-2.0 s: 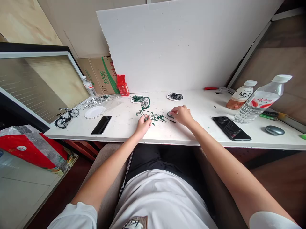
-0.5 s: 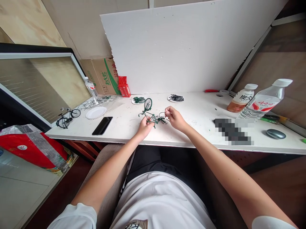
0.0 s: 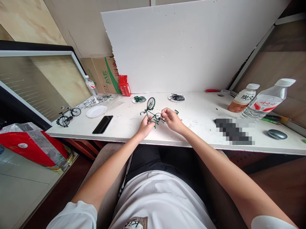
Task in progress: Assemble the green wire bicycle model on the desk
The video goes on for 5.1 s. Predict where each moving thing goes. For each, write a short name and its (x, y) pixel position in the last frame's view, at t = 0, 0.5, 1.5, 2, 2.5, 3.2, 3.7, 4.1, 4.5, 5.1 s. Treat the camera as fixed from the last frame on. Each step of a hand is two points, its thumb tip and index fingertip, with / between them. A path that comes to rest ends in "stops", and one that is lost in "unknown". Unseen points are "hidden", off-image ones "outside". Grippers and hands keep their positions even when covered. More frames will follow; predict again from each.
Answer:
small black screwdriver: hidden hidden hidden hidden hidden hidden hidden hidden (174, 123) (164, 112)
left hand: (154, 124)/(151, 120) (154, 124)/(152, 120) (156, 122)/(153, 121) (155, 116)/(153, 120) (153, 115)/(152, 121) (155, 116)/(154, 120) (155, 116)/(154, 117) (155, 116)/(153, 116) (154, 115)/(152, 115) (153, 115)/(152, 114)
right hand: (162, 112)/(162, 116) (161, 113)/(162, 117) (160, 116)/(160, 119) (159, 115)/(159, 117) (156, 117)/(160, 123) (156, 120)/(158, 123) (156, 121)/(158, 124) (156, 119)/(158, 123) (167, 117)/(171, 119) (167, 114)/(167, 116)

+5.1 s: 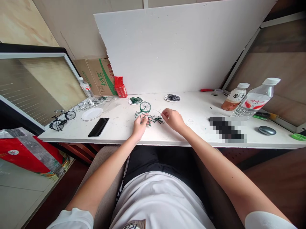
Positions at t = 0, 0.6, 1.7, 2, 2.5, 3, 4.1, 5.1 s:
small black screwdriver: (160, 113) (156, 120) stops
right hand: (162, 115)/(162, 116) (156, 119)/(154, 120) (156, 122)/(153, 121) (156, 121)/(153, 120) (154, 121)/(157, 122) stops

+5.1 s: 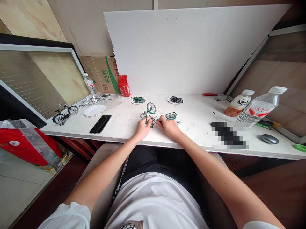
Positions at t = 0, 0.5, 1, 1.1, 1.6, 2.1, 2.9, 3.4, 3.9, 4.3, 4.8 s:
small dark pedal crank: hidden hidden hidden hidden hidden hidden hidden hidden (177, 120) (162, 119) (159, 120)
left hand: (152, 119)/(154, 117) (152, 119)/(154, 118) (153, 119)/(155, 118) (153, 119)/(155, 118) (153, 118)/(154, 118) (154, 118)/(155, 121) (156, 120)/(155, 125) (156, 120)/(157, 122) (156, 121)/(157, 123) (156, 121)/(157, 124) (156, 120)/(156, 125)
right hand: (157, 121)/(159, 121) (158, 121)/(160, 121) (157, 121)/(160, 122) (157, 121)/(160, 122) (162, 115)/(163, 119) (162, 119)/(164, 120) (157, 120)/(159, 126) (172, 115)/(174, 119) (177, 123)/(178, 123) (162, 120)/(161, 118) (157, 123)/(156, 120)

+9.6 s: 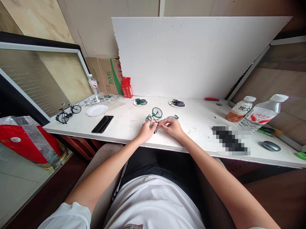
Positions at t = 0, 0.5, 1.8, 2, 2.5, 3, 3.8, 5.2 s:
green model bicycle frame: (154, 118) (155, 118) (155, 119) (156, 119) (155, 119) (141, 111) (139, 112) (149, 115)
small green bicycle rack: hidden hidden hidden hidden hidden (148, 121) (148, 120) (154, 124)
left hand: (158, 123)/(159, 122) (158, 123)/(159, 123) (159, 124)/(160, 123) (158, 124)/(160, 123) (158, 124)/(160, 122) (146, 115)/(147, 115) (143, 116)/(143, 116) (153, 120)/(154, 119)
right hand: (160, 124)/(159, 125) (160, 124)/(160, 122) (160, 122)/(161, 123) (160, 122)/(161, 123) (160, 122)/(161, 122) (166, 124)/(163, 118) (147, 124)/(148, 126) (158, 120)/(157, 121)

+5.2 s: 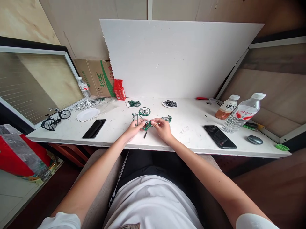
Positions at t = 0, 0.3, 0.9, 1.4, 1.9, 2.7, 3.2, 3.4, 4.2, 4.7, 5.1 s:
small green bicycle rack: (148, 126) (148, 127) (148, 129) (148, 127) (148, 127) (145, 122) (143, 121) (143, 121) stops
left hand: (146, 122)/(147, 120) (149, 124)/(149, 124) (149, 125)/(148, 125) (151, 131)/(149, 124) (152, 132)/(151, 125) (148, 125)/(145, 120) (147, 123)/(143, 119) (147, 124)/(144, 119) stops
right hand: (151, 121)/(151, 122) (150, 122)/(149, 123) (149, 124)/(149, 125) (149, 124)/(150, 125) (149, 124)/(153, 123) (159, 119)/(158, 119) (159, 123)/(156, 119) (157, 125)/(154, 119) (152, 128)/(152, 118) (158, 123)/(155, 117) (160, 123)/(158, 122)

